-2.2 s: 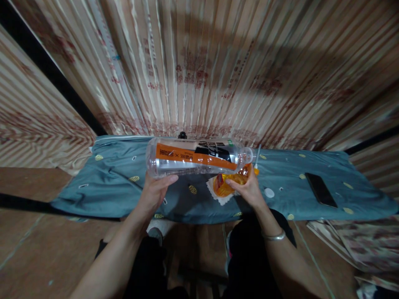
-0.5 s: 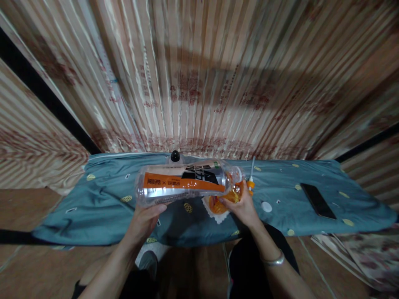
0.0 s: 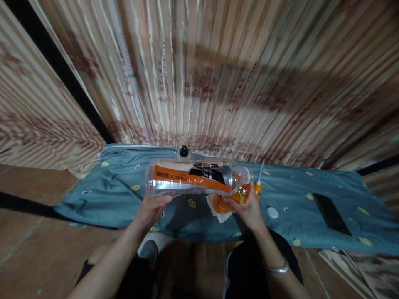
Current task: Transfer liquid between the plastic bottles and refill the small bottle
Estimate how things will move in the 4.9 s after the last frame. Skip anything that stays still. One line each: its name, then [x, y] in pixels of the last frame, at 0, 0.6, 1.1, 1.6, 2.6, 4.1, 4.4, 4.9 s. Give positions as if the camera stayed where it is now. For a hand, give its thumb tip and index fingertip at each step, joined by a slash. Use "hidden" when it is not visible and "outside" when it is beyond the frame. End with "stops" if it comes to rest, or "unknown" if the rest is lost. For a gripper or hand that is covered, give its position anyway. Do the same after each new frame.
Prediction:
left hand: [174, 194]/[177, 177] [174, 197]/[172, 174] [176, 194]/[175, 173] [175, 191]/[174, 171] [175, 190]/[178, 174] [175, 186]/[176, 168] [175, 186]/[175, 169] [176, 184]/[177, 165]

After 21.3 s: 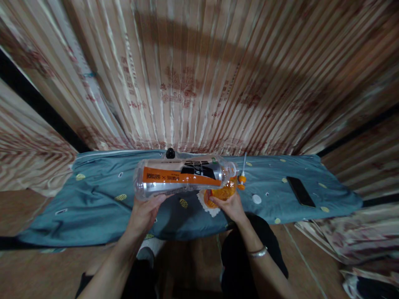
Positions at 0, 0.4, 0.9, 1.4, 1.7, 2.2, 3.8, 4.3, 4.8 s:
left hand: [167, 192]/[163, 171] [167, 191]/[164, 173] [167, 194]/[167, 175] [166, 194]/[166, 177] [166, 194]/[165, 180] [166, 194]/[164, 177] [166, 195]/[162, 177] stops

